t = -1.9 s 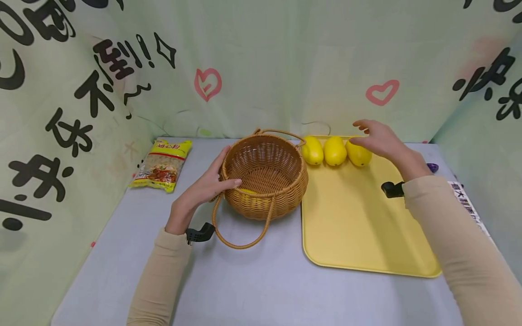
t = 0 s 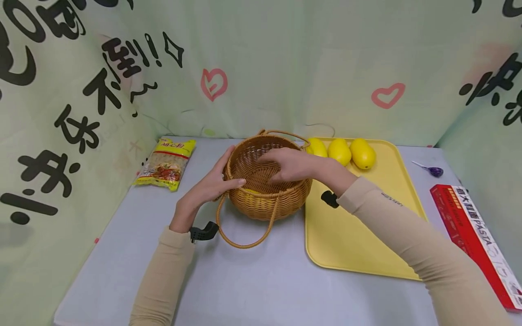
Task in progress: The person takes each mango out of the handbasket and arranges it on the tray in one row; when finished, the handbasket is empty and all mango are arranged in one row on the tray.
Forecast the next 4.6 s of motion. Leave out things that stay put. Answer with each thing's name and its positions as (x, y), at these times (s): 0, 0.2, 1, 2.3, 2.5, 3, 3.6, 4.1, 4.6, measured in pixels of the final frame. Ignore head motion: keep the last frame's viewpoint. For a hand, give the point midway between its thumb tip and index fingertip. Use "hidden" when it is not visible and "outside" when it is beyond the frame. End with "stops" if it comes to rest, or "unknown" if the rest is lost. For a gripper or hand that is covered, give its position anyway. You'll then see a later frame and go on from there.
yellow mango: (251, 192) (251, 192) (251, 192) (256, 191) (257, 189) (262, 184) (278, 164) (295, 147) (321, 134)
right hand: (269, 172) (265, 176) (259, 189) (258, 191) (263, 187) (270, 182) (284, 162) (302, 146) (328, 134)

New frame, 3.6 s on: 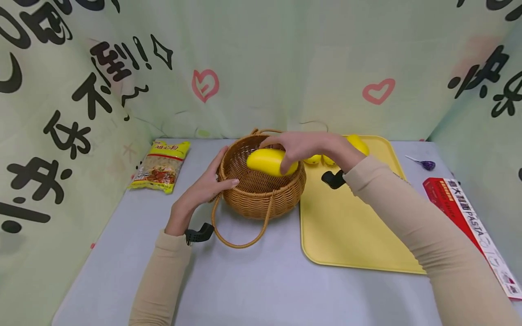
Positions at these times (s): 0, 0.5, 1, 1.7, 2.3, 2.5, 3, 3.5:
yellow mango: (271, 163) (286, 146) (312, 132) (362, 125) (377, 134) (381, 142) (382, 149) (379, 150)
right hand: (277, 161) (294, 144) (319, 132) (364, 122) (381, 131) (385, 138) (389, 145) (388, 147)

